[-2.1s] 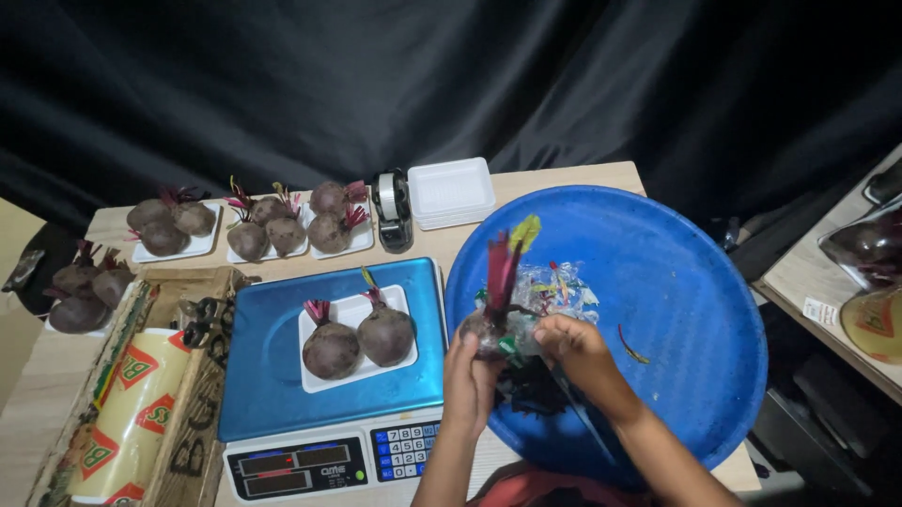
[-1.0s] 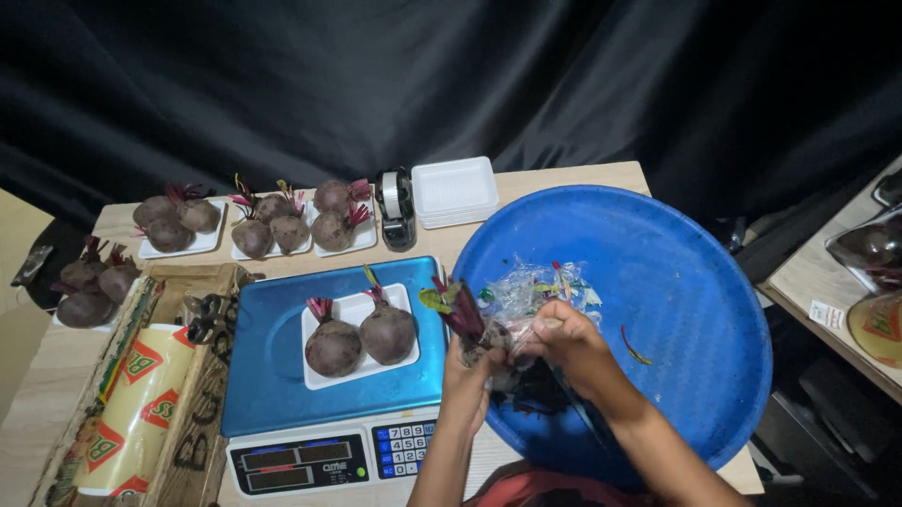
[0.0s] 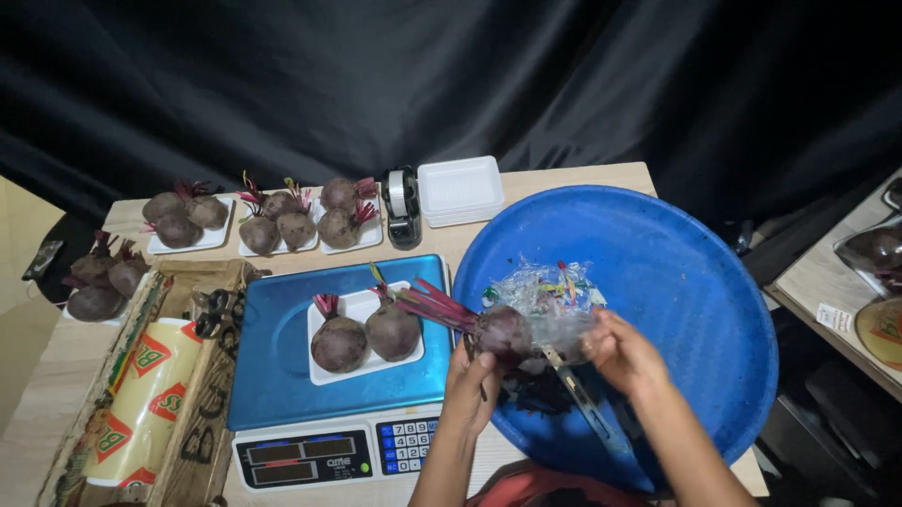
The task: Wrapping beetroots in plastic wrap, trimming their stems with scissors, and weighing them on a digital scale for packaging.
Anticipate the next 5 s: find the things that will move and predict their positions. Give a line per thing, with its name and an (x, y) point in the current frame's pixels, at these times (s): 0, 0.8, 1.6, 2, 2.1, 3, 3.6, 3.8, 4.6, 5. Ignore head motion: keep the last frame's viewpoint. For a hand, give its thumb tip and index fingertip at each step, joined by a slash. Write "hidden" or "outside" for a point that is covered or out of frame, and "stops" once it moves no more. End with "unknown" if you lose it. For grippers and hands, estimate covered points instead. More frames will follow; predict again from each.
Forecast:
beetroot with thick red stems: (502, 335) (534, 351) (521, 338) (500, 341) (501, 342) (522, 348) stops
light blue utility knife: (582, 401) (582, 401) (582, 401) (575, 386) (574, 383) (585, 364) stops
piece of clear plastic wrap: (561, 334) (599, 308) (599, 308) (599, 308) (599, 308) hidden hidden hidden hidden hidden
left hand: (491, 354)/(496, 315) (553, 373)/(533, 334) (527, 342)/(509, 321) (477, 328)/(504, 321) (481, 328)/(505, 324) (515, 356)/(519, 322) stops
right hand: (599, 315)/(592, 311) (555, 358)/(543, 333) (567, 356)/(563, 356) (561, 402)/(574, 368) (572, 398)/(574, 368) (590, 373)/(576, 325) (563, 374)/(550, 322) stops

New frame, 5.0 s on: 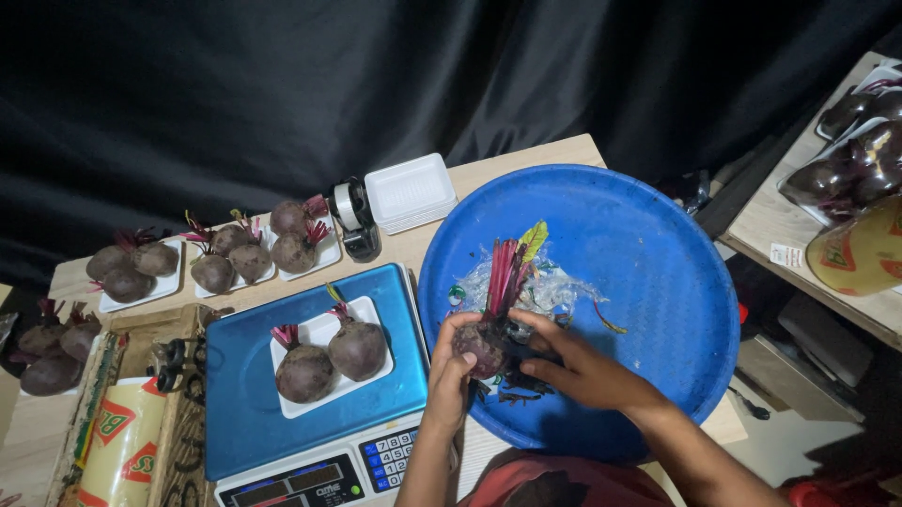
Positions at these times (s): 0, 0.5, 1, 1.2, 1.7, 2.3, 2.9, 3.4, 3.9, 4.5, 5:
beetroot with thick red stems: (479, 349) (481, 348) (490, 354) (489, 351) (491, 352) (483, 348) (490, 341) (496, 343) (492, 337) (500, 340) (512, 340)
light blue utility knife: (530, 353) (529, 349) (538, 348) (537, 347) (537, 348) (546, 350) (540, 349) (550, 345) (559, 342) (559, 349) (565, 347)
left hand: (472, 359)/(480, 318) (477, 361)/(478, 319) (475, 344)/(488, 326) (469, 333)/(482, 321) (478, 335)/(487, 317) (471, 336)/(470, 310) (496, 344)/(486, 310) (509, 347)/(485, 314) (514, 347)/(480, 312) (522, 351)/(488, 316) (514, 346)/(494, 312)
right hand: (524, 363)/(507, 312) (516, 360)/(506, 309) (541, 362)/(520, 305) (536, 361)/(519, 308) (529, 360)/(520, 309) (550, 362)/(527, 315) (540, 363)/(528, 312) (531, 349)/(528, 308) (557, 353)/(545, 292) (554, 359)/(539, 315) (552, 361)/(538, 318)

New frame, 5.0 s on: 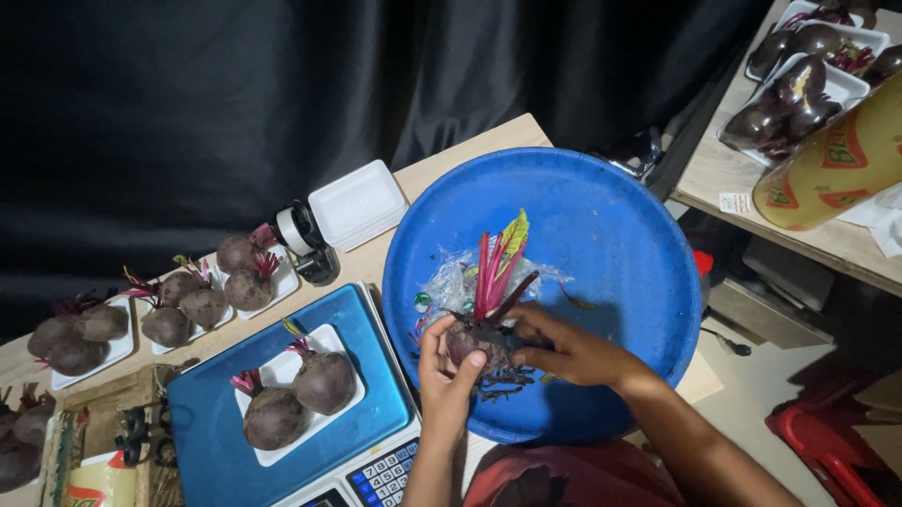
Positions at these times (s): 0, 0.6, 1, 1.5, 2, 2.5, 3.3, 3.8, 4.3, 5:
beetroot with thick red stems: (476, 344) (463, 347) (463, 348) (459, 362) (465, 363) (458, 370) (463, 360) (466, 367) (458, 368) (458, 364)
light blue utility knife: (528, 342) (565, 366) (556, 383) (519, 360) (519, 358) (515, 373) (544, 371) (561, 386) (551, 396) (547, 398)
left hand: (478, 351)/(455, 318) (440, 332)/(459, 330) (443, 333)/(465, 331) (431, 341)/(480, 353) (437, 338)/(471, 357) (440, 341)/(484, 363) (425, 337)/(475, 338) (464, 340)/(462, 327) (470, 352)/(465, 344) (462, 345)/(459, 334)
right hand: (518, 358)/(499, 317) (530, 320)/(520, 292) (519, 354)/(497, 313) (508, 368)/(484, 325) (511, 370)/(491, 323) (519, 384)/(477, 338) (521, 347)/(506, 290) (521, 361)/(493, 322) (492, 364)/(487, 310) (487, 363)/(483, 313)

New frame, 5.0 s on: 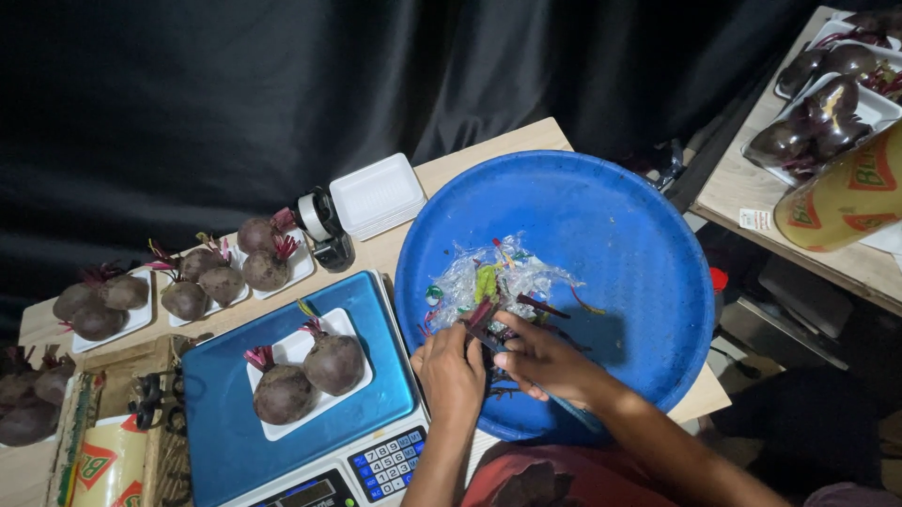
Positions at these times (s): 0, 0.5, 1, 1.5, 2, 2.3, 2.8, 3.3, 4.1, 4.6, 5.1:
beetroot with thick red stems: (468, 358) (475, 358) (478, 361) (488, 367) (471, 376) (387, 416) (250, 345) (258, 361) (261, 375) stops
light blue utility knife: (555, 397) (556, 402) (561, 394) (542, 352) stops
left hand: (474, 339)/(471, 328) (484, 342)/(482, 321) (495, 343)/(493, 324) (469, 329)/(468, 313) (473, 377)/(446, 346) (423, 413)/(382, 376) (288, 335)/(249, 317) (302, 344)/(273, 335) outside outside outside
right hand: (498, 357)/(496, 309) (491, 336)/(510, 363) (500, 329)/(517, 344) (526, 336)/(526, 313) (475, 396)/(479, 341) (423, 433)/(419, 372) (329, 397)/(340, 326) (329, 382)/(349, 325) (400, 346)/(433, 296) (389, 344)/(411, 296) (411, 337)/(427, 295)

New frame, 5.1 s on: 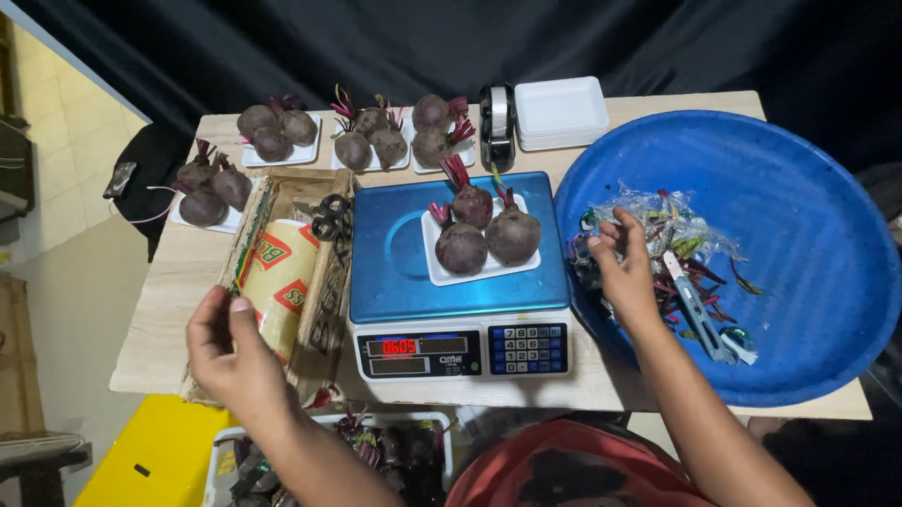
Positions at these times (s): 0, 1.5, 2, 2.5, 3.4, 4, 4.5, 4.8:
large beetroot with short pink stems: (461, 248) (618, 246) (795, 181) (739, 182) stops
plastic-wrapped beetroot: hidden hidden hidden hidden hidden hidden (343, 489) (414, 416)
left hand: (236, 305)/(218, 291) (602, 306)/(551, 253) (593, 310)/(587, 288) (570, 343)/(570, 329) (393, 471)/(382, 456) (377, 485)/(359, 494) (369, 497)/outside (423, 425)/(393, 412)
right hand: (595, 239)/(614, 209) (605, 277)/(601, 233) (729, 207)/(781, 181) (743, 224)/(816, 190) (453, 458)/(445, 439) outside/(440, 490) (458, 500)/(446, 489) (492, 445)/(475, 427)

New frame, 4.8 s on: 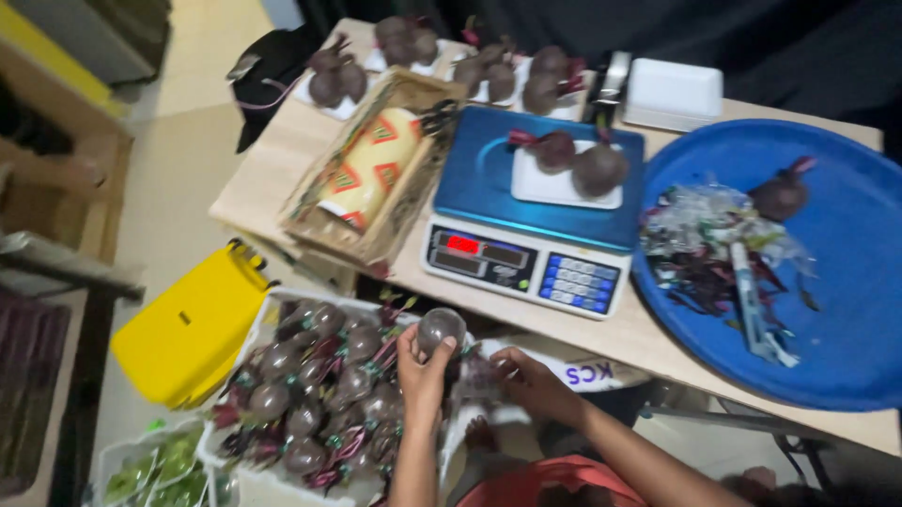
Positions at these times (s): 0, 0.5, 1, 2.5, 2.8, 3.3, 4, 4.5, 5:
plastic-wrapped beetroot: (441, 332) (603, 257) (666, 248) (623, 226) (601, 216) (634, 218) (663, 189) (691, 208) (680, 221)
green tape tie: hidden (624, 238) (682, 228) (799, 130) (796, 152) hidden hidden hidden hidden
left hand: (448, 340)/(423, 325) (580, 249)/(595, 238) (693, 272)/(651, 222) (607, 197)/(652, 223) (575, 187)/(622, 202) (612, 187)/(660, 211) (656, 173)/(659, 160) (709, 233)/(694, 188) (674, 214)/(672, 203)
right hand: (505, 382)/(492, 362) (705, 280)/(705, 264) (698, 243)/(700, 235) (815, 116)/(803, 123) (825, 143)/(818, 126) (694, 183)/(692, 184) (762, 197)/(752, 180) (740, 175)/(729, 183) (723, 198)/(712, 196)

